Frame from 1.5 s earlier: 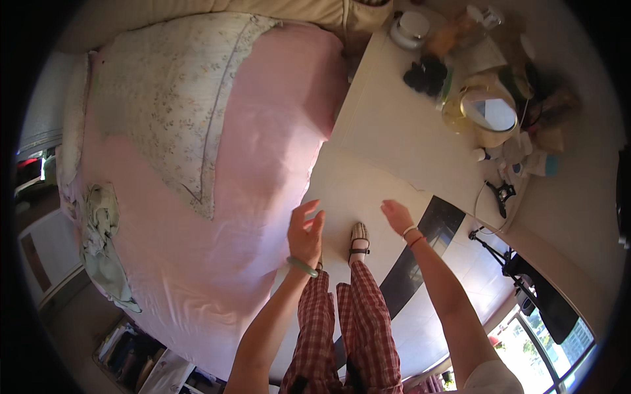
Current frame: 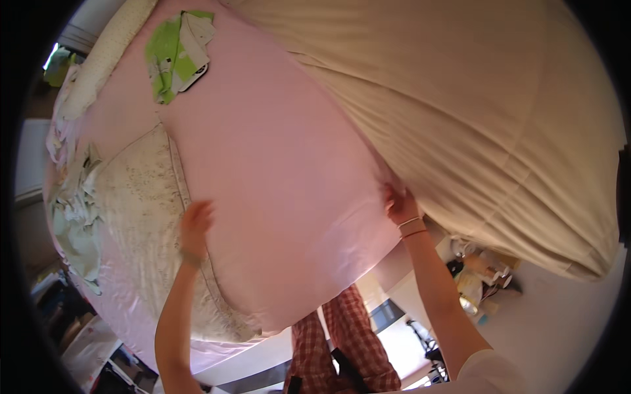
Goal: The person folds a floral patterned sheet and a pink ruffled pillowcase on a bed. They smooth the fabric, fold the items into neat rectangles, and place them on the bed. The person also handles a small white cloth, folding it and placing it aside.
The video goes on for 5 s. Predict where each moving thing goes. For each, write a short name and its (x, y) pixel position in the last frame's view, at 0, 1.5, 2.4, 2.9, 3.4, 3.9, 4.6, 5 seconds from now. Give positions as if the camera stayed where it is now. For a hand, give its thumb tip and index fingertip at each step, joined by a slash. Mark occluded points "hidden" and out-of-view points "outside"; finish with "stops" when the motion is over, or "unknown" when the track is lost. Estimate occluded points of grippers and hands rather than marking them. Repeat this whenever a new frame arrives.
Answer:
floral pillow: (153, 231) (153, 231) (153, 231) (153, 231) (153, 231) (153, 231) (184, 207) (246, 160)
left hand: (181, 231)/(184, 223) (348, 119)/(347, 97) (366, 132)/(368, 115) (338, 142)/(346, 126) (324, 272)/(329, 249) (239, 304)/(229, 288) (195, 271)/(203, 264) (275, 279)/(280, 278)
right hand: (408, 181)/(391, 182) (417, 202)/(413, 199) (425, 216)/(418, 215) (429, 217)/(421, 216) (243, 147)/(243, 118) (297, 227)/(295, 210) (188, 171)/(194, 153) (322, 166)/(324, 135)

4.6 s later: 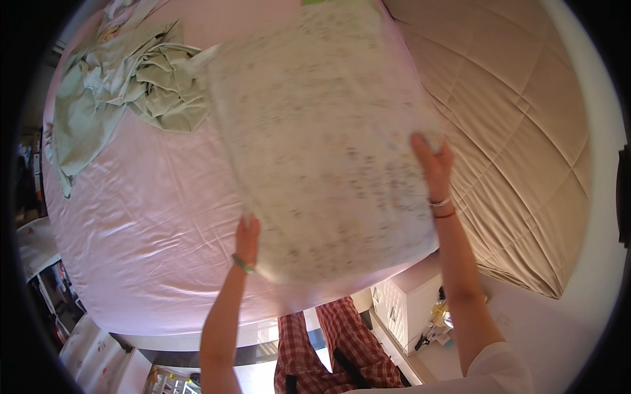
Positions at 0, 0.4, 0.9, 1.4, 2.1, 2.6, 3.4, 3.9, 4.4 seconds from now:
floral pillow: (325, 153) (383, 149) (378, 161) (371, 158) stops
floral sheet with green underside: (123, 89) (123, 89) (123, 89) (123, 89) (123, 89) (123, 89) (87, 176) (125, 210) (101, 208)
left hand: (248, 218)/(255, 214) (335, 255)/(333, 256) (335, 282)/(328, 281) (231, 224)/(229, 207) (200, 273)/(196, 254) (201, 360)/(190, 356) (118, 213)/(130, 199) (111, 260)/(117, 250) (127, 317)/(128, 308)
right hand: (413, 139)/(410, 129) (426, 183)/(437, 165) (432, 131)/(440, 114) (276, 179)/(264, 157) (197, 243)/(184, 225) (208, 349)/(208, 346) (213, 309)/(208, 309) (200, 229)/(209, 214) (329, 220)/(333, 211)

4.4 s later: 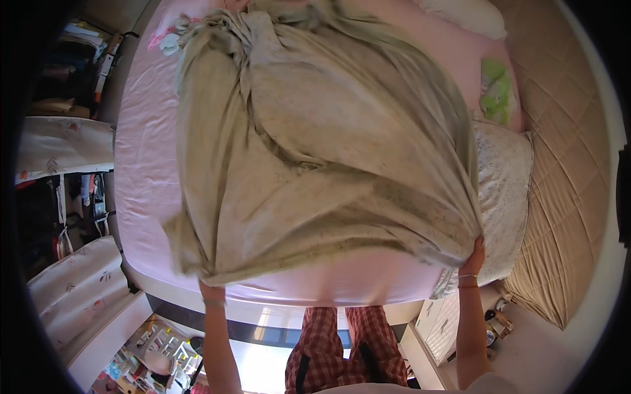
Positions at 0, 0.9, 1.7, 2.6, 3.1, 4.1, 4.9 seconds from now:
floral sheet with green underside: (315, 153) (321, 168) (307, 180) (286, 95) (260, 146) (300, 199) (305, 187)
left hand: (199, 271)/(205, 261) (278, 181)/(273, 155) (237, 138)/(212, 120) unknown
right hand: (481, 235)/(475, 231) (450, 236)/(437, 225) (413, 212)/(401, 207) unknown

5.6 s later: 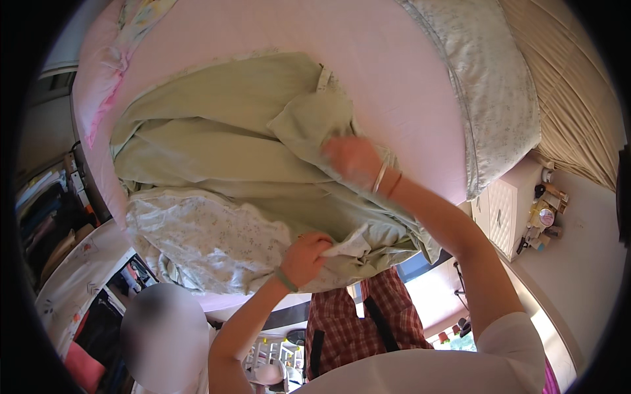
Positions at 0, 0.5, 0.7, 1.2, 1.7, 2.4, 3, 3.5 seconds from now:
floral sheet with green underside: (266, 177) (265, 185) (259, 184) (243, 207) (226, 305) outside outside (207, 27)
left hand: (336, 258)/(333, 243) (326, 253)/(324, 246) (324, 269)/(325, 258) (308, 277)/(311, 268) (389, 351)/(366, 349) (216, 278)/(218, 271) (188, 132)/(208, 109) unknown
right hand: (338, 161)/(330, 148) (331, 200)/(323, 191) (289, 215)/(279, 209) (322, 219)/(324, 217) (384, 347)/(380, 332) unknown

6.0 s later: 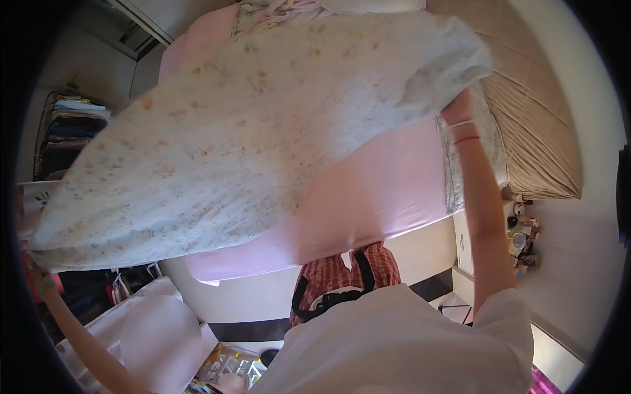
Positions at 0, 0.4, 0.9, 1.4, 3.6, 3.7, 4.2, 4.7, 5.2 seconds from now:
floral sheet with green underside: (256, 138) (276, 146) (243, 167) (238, 167) (303, 184) (313, 187) (305, 164) (319, 151) (331, 144)
right hand: (462, 70)/(446, 59) (492, 66)/(460, 55) (560, 21)/(538, 10) unknown

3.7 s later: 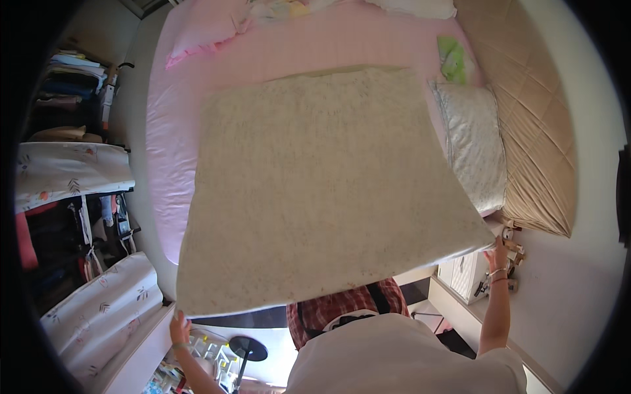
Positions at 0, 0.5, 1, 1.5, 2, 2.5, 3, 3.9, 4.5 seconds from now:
floral sheet with green underside: (320, 187) (317, 161) (322, 144) (337, 139) (355, 140) (363, 140) (357, 138) outside (343, 188)
left hand: (177, 312)/(177, 307) (151, 258)/(154, 262) (171, 121)/(170, 122) (304, 129)/(307, 113) (315, 141)/(321, 126) (347, 92)/(339, 73) (325, 96)/(316, 98) unknown
right hand: (499, 237)/(492, 236) (485, 156)/(478, 167) (424, 83)/(432, 83) (390, 122)/(393, 110) (421, 158)/(423, 163) (381, 191)/(380, 186) (379, 200)/(375, 194) unknown

